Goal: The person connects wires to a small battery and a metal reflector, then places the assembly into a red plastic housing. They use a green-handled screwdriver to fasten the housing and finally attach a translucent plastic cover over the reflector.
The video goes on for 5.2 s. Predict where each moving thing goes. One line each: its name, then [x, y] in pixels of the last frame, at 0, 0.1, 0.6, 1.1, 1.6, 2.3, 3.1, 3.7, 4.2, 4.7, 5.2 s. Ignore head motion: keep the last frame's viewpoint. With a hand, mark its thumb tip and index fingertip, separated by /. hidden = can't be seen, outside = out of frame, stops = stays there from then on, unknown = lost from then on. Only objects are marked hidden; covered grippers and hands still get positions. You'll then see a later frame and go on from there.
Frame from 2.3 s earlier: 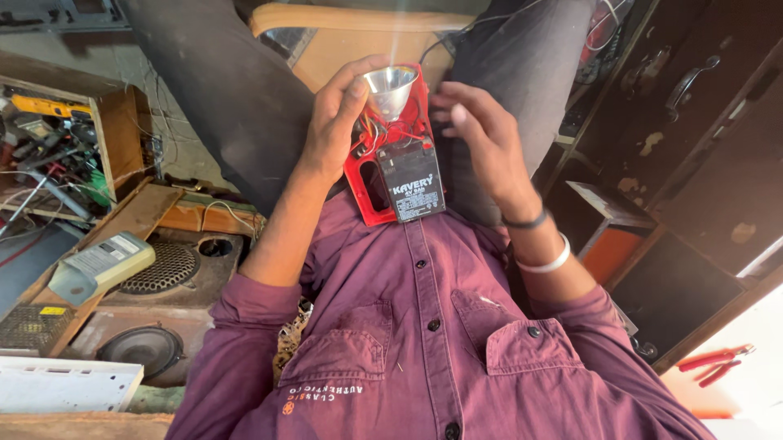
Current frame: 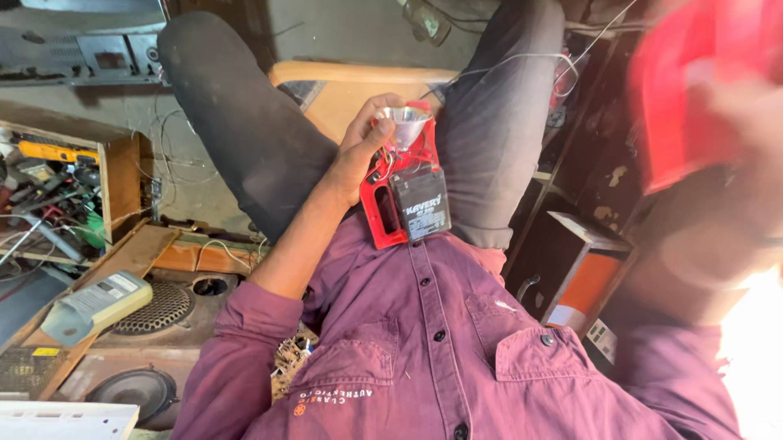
red plastic torch body with battery: [401, 181] [404, 177] [399, 164] [389, 154] [390, 153] [385, 151] [397, 144] [381, 143] [387, 142] [381, 141] [376, 143]
red plastic housing cover half: [697, 86] [581, 101] [447, 158] [429, 144] [436, 150] [424, 146] [449, 152] [413, 142] stops
silver cone reflector: [404, 125] [403, 125] [400, 101] [395, 90] [399, 92] [384, 77] [373, 68] [366, 69] [372, 68] [367, 69] [361, 70]
left hand: [386, 121]/[400, 105] [383, 117]/[397, 105] [370, 97]/[391, 86] [369, 107]/[389, 81] [359, 101]/[384, 103] [351, 94]/[373, 90] [356, 93]/[375, 83] [348, 93]/[370, 80] [354, 94]/[377, 81] [350, 90]/[371, 80] [342, 92]/[365, 78]
right hand: [645, 102]/[722, 27] [565, 137]/[618, 73] [429, 197]/[484, 146] [421, 183]/[466, 127] [421, 190]/[472, 134] [410, 178]/[457, 127] [419, 191]/[483, 136] [401, 177]/[443, 113] stops

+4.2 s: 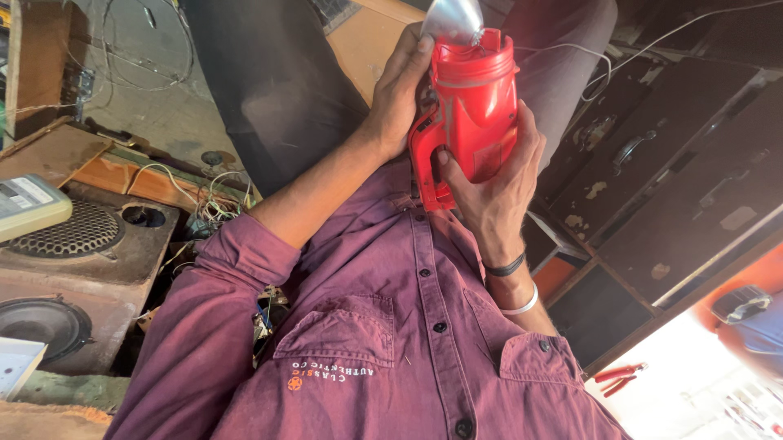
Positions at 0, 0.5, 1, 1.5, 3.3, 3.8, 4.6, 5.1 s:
red plastic torch body with battery: [438, 110] [433, 106] [430, 108] [447, 110] [450, 141] [439, 148] [439, 132] [430, 131]
red plastic housing cover half: [473, 120] [480, 115] [475, 115] [465, 113] [455, 144] [444, 153] [444, 136] [434, 135]
silver cone reflector: [453, 18] [448, 18] [444, 17] [441, 17] [466, 7] [455, 25] [455, 16] [448, 15]
green-handled screwdriver: hidden hidden hidden hidden hidden hidden [464, 137] [442, 127]
left hand: [423, 41]/[450, 35] [421, 35]/[446, 32] [415, 35]/[442, 27] [414, 38]/[438, 38] [462, 103]/[454, 31] [452, 98]/[445, 40] [461, 78]/[445, 40] [459, 74]/[438, 41]
right hand: [445, 156]/[525, 103] [445, 149]/[529, 100] [445, 152]/[525, 101] [436, 146]/[513, 91] [461, 176]/[467, 125] unknown

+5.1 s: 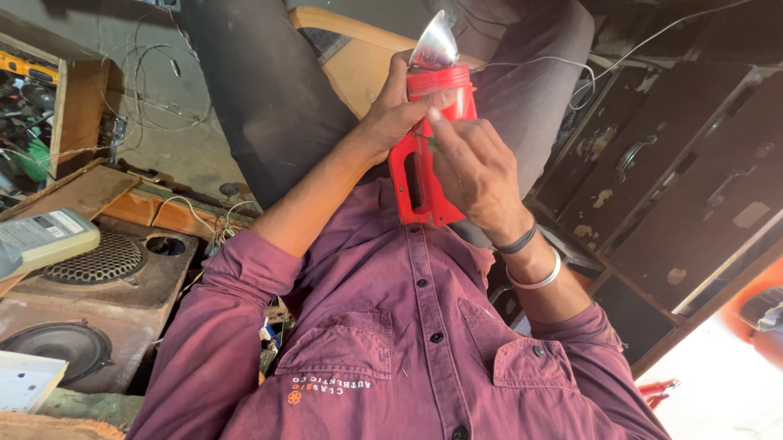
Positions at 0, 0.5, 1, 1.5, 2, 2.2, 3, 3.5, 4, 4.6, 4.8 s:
red plastic torch body with battery: [426, 147] [427, 147] [426, 145] [430, 145] [427, 146] [428, 146] [431, 146] [428, 145] [425, 146] [445, 144] [460, 154]
red plastic housing cover half: [429, 150] [430, 151] [428, 150] [435, 146] [432, 149] [433, 149] [434, 148] [432, 148] [431, 150] [453, 152] [469, 163]
silver cone reflector: [434, 43] [436, 42] [435, 41] [434, 41] [430, 44] [431, 44] [433, 40] [429, 38] [425, 40] [490, 34] [492, 51]
left hand: [447, 93]/[428, 66] [446, 93]/[424, 70] [446, 89]/[430, 67] [396, 47]/[451, 68] [435, 79]/[437, 54] [435, 79]/[435, 53] [433, 74]/[432, 52] [431, 73]/[430, 53] [431, 72]/[430, 52] [482, 79]/[488, 37] [482, 97]/[485, 48]
right hand: [439, 149]/[436, 112] [430, 147]/[435, 91] [426, 149]/[431, 98] [429, 152]/[437, 117] [428, 152]/[432, 113] [424, 149]/[429, 113] [428, 148]/[435, 109] [423, 142]/[436, 103] [421, 137]/[456, 92] [472, 144]/[459, 115] [498, 158]/[484, 124]

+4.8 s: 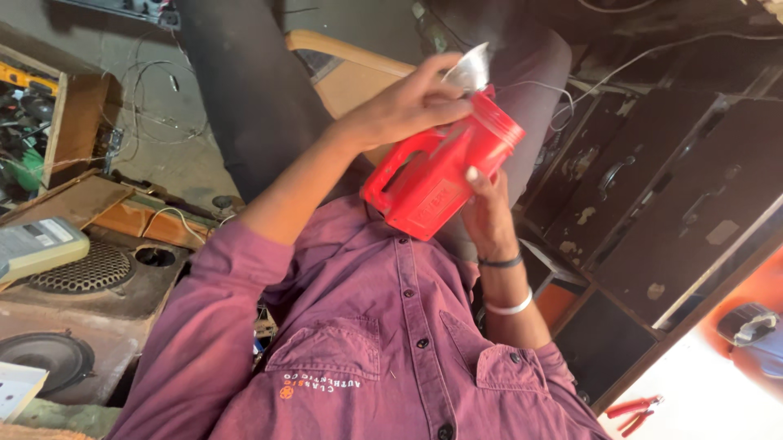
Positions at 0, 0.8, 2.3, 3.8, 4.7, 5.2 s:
red plastic torch body with battery: [440, 165] [412, 164] [404, 161] [407, 164] [405, 166] [400, 164]
red plastic housing cover half: [449, 174] [413, 174] [402, 170] stops
silver cone reflector: [469, 70] [448, 114] hidden [443, 103] stops
green-handled screwdriver: hidden [509, 213] [397, 117] [393, 129] [401, 122] [406, 119]
left hand: [460, 111]/[463, 67] [386, 122]/[387, 127] [369, 91]/[376, 121] [382, 102]/[370, 129] [388, 107]/[376, 128] [393, 109]/[382, 130]
right hand: [475, 169]/[464, 137] [496, 207]/[472, 213] [390, 127]/[378, 75] [390, 135]/[374, 86] [391, 123]/[383, 77] [397, 127]/[394, 86]

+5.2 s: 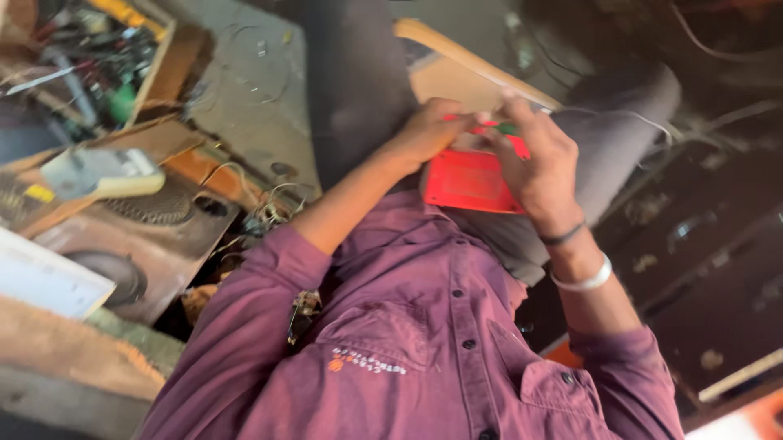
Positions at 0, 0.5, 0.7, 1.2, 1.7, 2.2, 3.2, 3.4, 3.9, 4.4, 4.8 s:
red plastic torch body with battery: [475, 171] [476, 170] [481, 170] [480, 170] [480, 170] [477, 170] [479, 176] [480, 175] [484, 169] [498, 160] [503, 162]
red plastic housing cover half: [473, 181] [470, 180] [473, 179] [475, 179] [476, 179] [471, 179] [472, 186] [472, 184] [477, 183] [511, 178] [518, 179]
green-handled screwdriver: [504, 128] [491, 145] [504, 130] [510, 133] hidden hidden [493, 139] [499, 136] [481, 173] hidden hidden
left hand: [483, 116]/[464, 135] [471, 105]/[471, 129] [465, 99]/[463, 127] [466, 99]/[457, 130] [467, 102]/[455, 131] [468, 104]/[464, 129] [461, 115]/[458, 136] [461, 115]/[458, 136] [458, 108]/[453, 128] stops
right hand: [490, 135]/[504, 94] [489, 139]/[498, 98] [489, 138]/[541, 94] [498, 135]/[526, 115] [500, 136]/[498, 118] [488, 138]/[478, 104] [495, 146]/[508, 99] [483, 137]/[508, 95] [470, 175]/[512, 127] [455, 177]/[428, 126] [453, 173]/[432, 126]

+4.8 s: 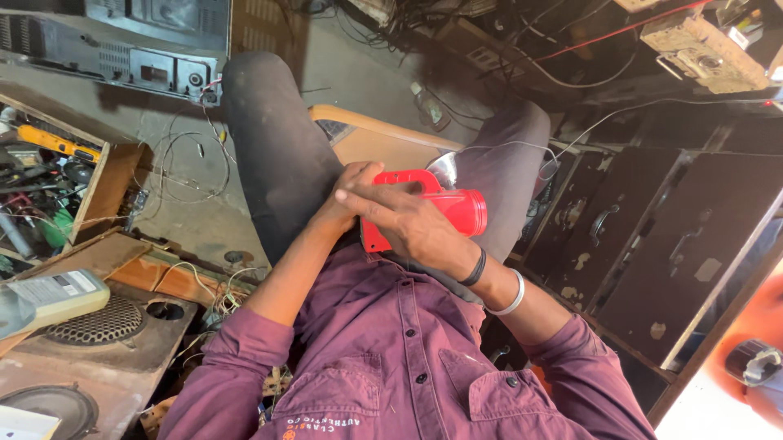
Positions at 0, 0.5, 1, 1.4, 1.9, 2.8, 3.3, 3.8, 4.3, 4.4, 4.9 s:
right hand: [377, 220]/[343, 187] [378, 224]/[352, 193] [372, 219]/[354, 187] [377, 224]/[354, 192] [380, 228]/[357, 207] [383, 235]/[355, 215] [379, 225]/[351, 200] [381, 227]/[353, 201] [381, 219]/[351, 196] [381, 221]/[351, 197] [375, 223]/[370, 189]

